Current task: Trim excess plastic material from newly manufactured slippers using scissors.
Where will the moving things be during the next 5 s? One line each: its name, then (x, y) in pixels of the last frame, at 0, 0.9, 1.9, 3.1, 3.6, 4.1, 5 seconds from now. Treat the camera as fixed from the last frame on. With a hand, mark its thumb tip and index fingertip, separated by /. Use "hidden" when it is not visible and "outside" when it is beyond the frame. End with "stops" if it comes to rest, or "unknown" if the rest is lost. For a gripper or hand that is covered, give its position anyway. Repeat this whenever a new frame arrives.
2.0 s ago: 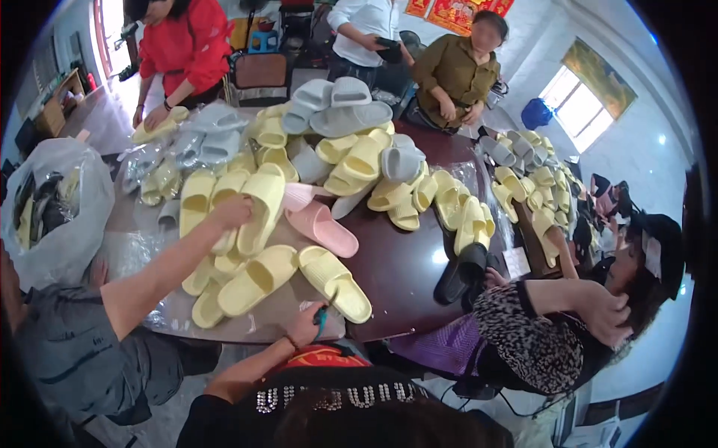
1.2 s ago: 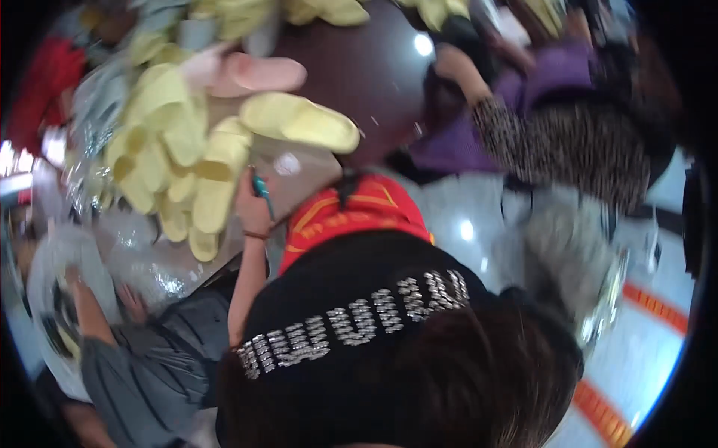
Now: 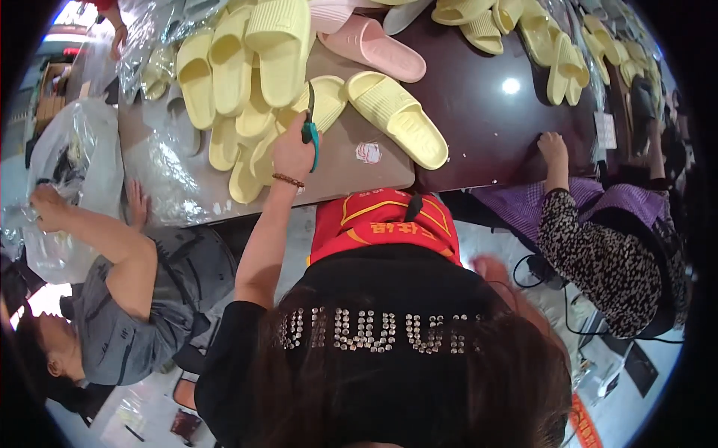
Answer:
teal-handled scissors: (311, 129) (320, 143) (347, 89) (345, 144) (340, 150) (348, 139) (327, 149)
yellow slipper: (305, 121) (356, 128) (397, 118) (422, 155) (412, 167) (413, 173) (397, 134)
yellow slipper: (397, 119) (399, 103) (446, 94) (475, 114) (460, 119) (459, 128) (435, 119)
left hand: (316, 132)/(305, 113) (329, 151)/(314, 130) (365, 91)/(346, 68) (348, 152)/(359, 126) (333, 159)/(352, 132) (351, 152)/(363, 126) (339, 152)/(336, 131)
right hand: (489, 253)/(491, 248) (371, 121)/(382, 111) (422, 109)/(428, 93) (459, 134)/(461, 117) (443, 149)/(442, 133) (444, 156)/(440, 141) (413, 129)/(417, 120)

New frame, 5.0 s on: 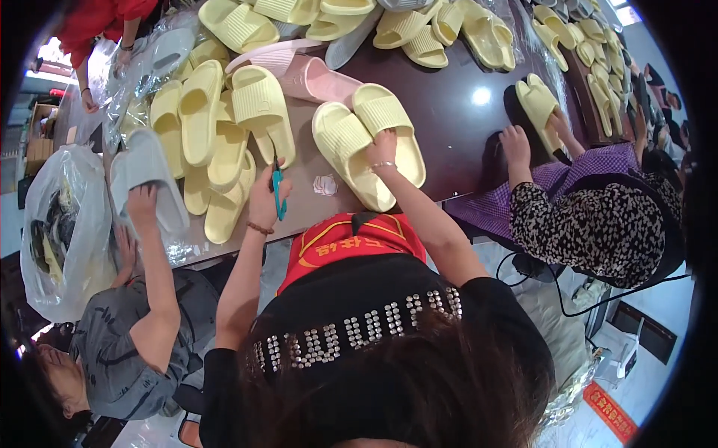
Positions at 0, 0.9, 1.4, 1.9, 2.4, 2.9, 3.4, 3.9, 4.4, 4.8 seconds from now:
teal-handled scissors: (277, 181) (314, 165) (298, 196) (330, 200) (309, 192) (324, 168) (304, 155) (290, 167) (300, 165) (314, 147)
yellow slipper: (351, 155) (346, 149) (330, 138) (330, 138) (350, 130) (360, 125) (339, 123) (344, 139) (338, 151) (346, 151)
yellow slipper: (390, 131) (393, 137) (370, 145) (375, 144) (391, 137) (395, 114) (378, 97) (385, 115) (376, 124) (377, 116)
left hand: (288, 182)/(283, 162) (324, 169)/(311, 150) (308, 199)/(297, 183) (330, 204)/(330, 187) (312, 197)/(307, 181) (326, 173)/(318, 153) (312, 159)/(303, 146) (299, 166)/(292, 155) (309, 164)/(299, 153) (321, 149)/(309, 136)
right hand: (370, 146)/(373, 137) (366, 147)/(372, 149) (370, 154)/(373, 143) (356, 147)/(365, 129) (366, 130)/(381, 124) (379, 129)/(380, 121) (365, 116)/(364, 108) (363, 135)/(365, 125) (364, 154)/(376, 137) (356, 141)/(371, 123)

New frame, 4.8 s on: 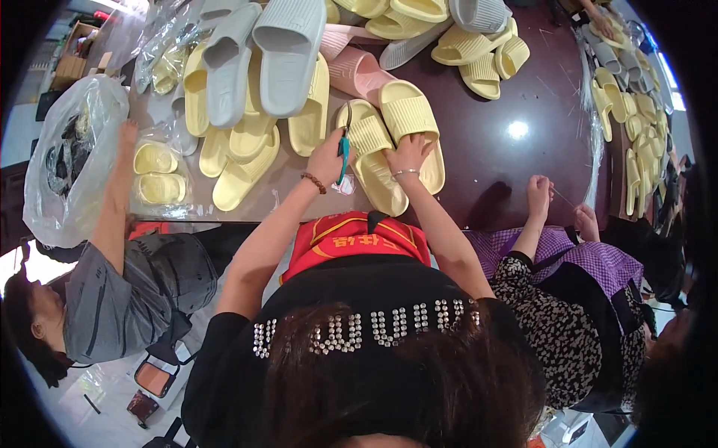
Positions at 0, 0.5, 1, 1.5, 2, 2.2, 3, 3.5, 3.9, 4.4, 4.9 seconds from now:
teal-handled scissors: (343, 146) (334, 149) (340, 131) (346, 117) (373, 159) (368, 150) (318, 146) (324, 155) (282, 148) (344, 185) (332, 176)
yellow slipper: (371, 155) (371, 146) (383, 144) (397, 133) (382, 135) (383, 139) (384, 152) (382, 156) (382, 156) (382, 156) (401, 133)
yellow slipper: (413, 132) (421, 133) (432, 125) (451, 125) (442, 131) (440, 132) (426, 139) (422, 144) (422, 144) (422, 144) (450, 134)
left hand: (350, 151)/(341, 132) (346, 153)/(341, 133) (353, 132)/(341, 109) (360, 127)/(351, 97) (381, 167)/(393, 152) (376, 159)/(387, 147) (330, 148)/(328, 135) (335, 157)/(333, 142) (294, 148)/(288, 132) (350, 183)/(346, 165) (342, 175)/(334, 159)
right hand: (384, 149)/(404, 135) (393, 148)/(401, 133) (403, 145)/(415, 125) (413, 138)/(427, 119) (408, 150)/(424, 129) (403, 154)/(414, 132) (406, 149)/(413, 145) (395, 177)/(392, 175) (308, 198)/(304, 194) (411, 150)/(420, 145) (423, 138)/(429, 143)

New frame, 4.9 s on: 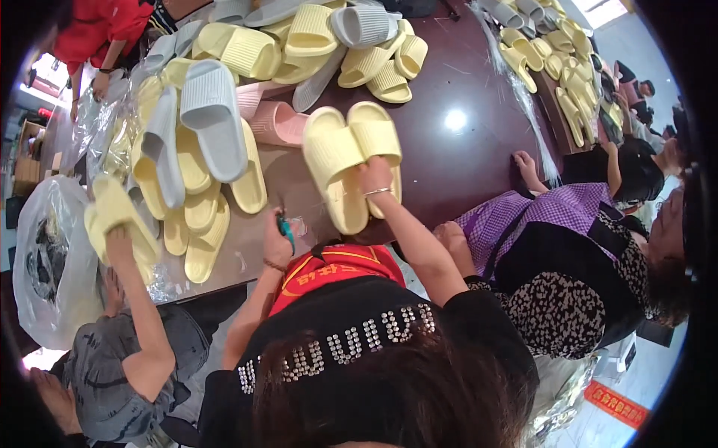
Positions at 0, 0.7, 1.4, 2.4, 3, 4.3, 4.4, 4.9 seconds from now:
teal-handled scissors: (285, 227) (249, 250) (264, 235) (159, 172) (283, 197) (267, 201) stops
yellow slipper: (334, 168) (432, 146) (443, 154) (463, 168) stops
yellow slipper: (377, 151) (462, 138) (472, 132) (499, 150) stops
yellow slipper: (103, 233) (103, 233) (103, 233) (145, 148) (297, 164) (321, 201) (321, 206) (318, 227)
yellow slipper: (126, 218) (126, 218) (126, 218) (183, 114) (349, 151) (353, 161) (351, 167) (345, 179)
left hand: (295, 224)/(283, 211) (252, 246)/(237, 229) (270, 239)/(260, 221) (167, 168)/(152, 168) (296, 201)/(275, 184) (278, 203)/(265, 187) (275, 199)/(262, 179) (276, 204)/(275, 170)
right hand: (359, 167)/(367, 169) (453, 146)/(457, 148) (470, 134)/(486, 131) (230, 142)/(233, 122) (354, 206)/(360, 185) (351, 177)/(353, 161) (351, 186)/(354, 168) (355, 202)/(350, 190)

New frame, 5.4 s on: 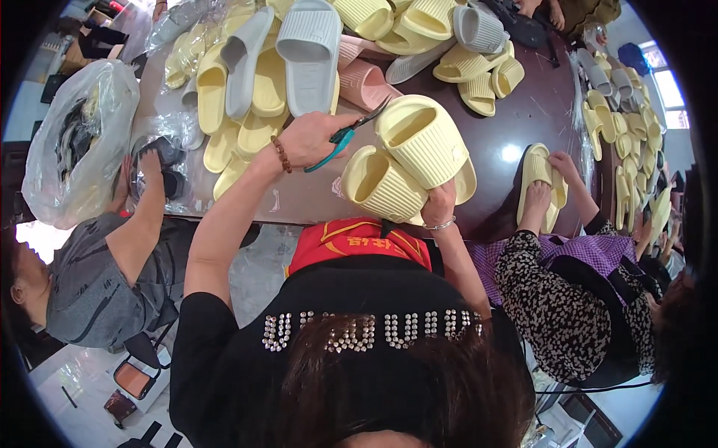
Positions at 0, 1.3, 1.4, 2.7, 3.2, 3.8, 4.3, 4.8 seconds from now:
teal-handled scissors: (343, 136) (329, 135) (329, 134) (369, 152) (351, 173) (349, 143) (355, 145) (361, 143)
yellow slipper: (385, 186) (378, 188) (378, 187) (393, 171) (385, 155) (373, 133) (381, 139) (387, 140)
yellow slipper: (426, 146) (417, 144) (417, 144) (423, 153) (425, 142) (410, 156) (421, 156) (424, 156)
left hand: (343, 143)/(358, 117) (328, 142)/(343, 125) (327, 142)/(342, 125) (374, 157)/(368, 134) (368, 179)/(355, 156) (355, 150)/(344, 131) (360, 152)/(355, 133) (363, 147)/(361, 129)
right hand: (423, 182)/(419, 168) (417, 182)/(411, 168) (417, 182)/(411, 168) (428, 190)/(435, 177) (406, 156)/(415, 158) (406, 177)/(417, 165) (411, 172)/(427, 163) (392, 147)/(422, 148)

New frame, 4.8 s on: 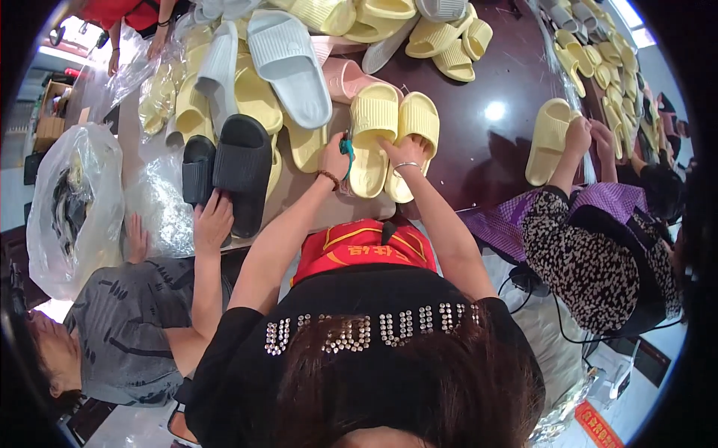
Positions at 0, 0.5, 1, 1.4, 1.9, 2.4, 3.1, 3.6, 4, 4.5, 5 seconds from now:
teal-handled scissors: (347, 147) (348, 156) (339, 173) (356, 177) (373, 189) (343, 149) (364, 175) (350, 149) (353, 195) (369, 157) (364, 161)
yellow slipper: (371, 138) (373, 142) (413, 120) (459, 124) (482, 125) (394, 139) (364, 153) (359, 129) (354, 169) (361, 132) (375, 142)
yellow slipper: (413, 143) (412, 151) (422, 168) (412, 131) (416, 119) (436, 128) (408, 149) (411, 133) (404, 156) (420, 118) (429, 128)
left hand: (350, 150)/(344, 133) (353, 160)/(343, 143) (353, 170)/(342, 156) (370, 177)/(364, 157) (378, 192)/(376, 163) (361, 151)/(354, 128) (375, 175)/(369, 164) (357, 140)/(356, 133) (359, 176)/(361, 167) (378, 150)/(380, 140) (372, 156)/(380, 152)
right hand: (379, 142)/(409, 135) (383, 145)/(400, 151) (428, 119)/(422, 119) (457, 131)/(435, 119) (478, 140)/(452, 121) (412, 135)/(419, 120) (386, 163)/(392, 165) (381, 145)/(384, 134) (378, 174)/(381, 151) (396, 147)/(399, 127) (405, 155)/(408, 133)

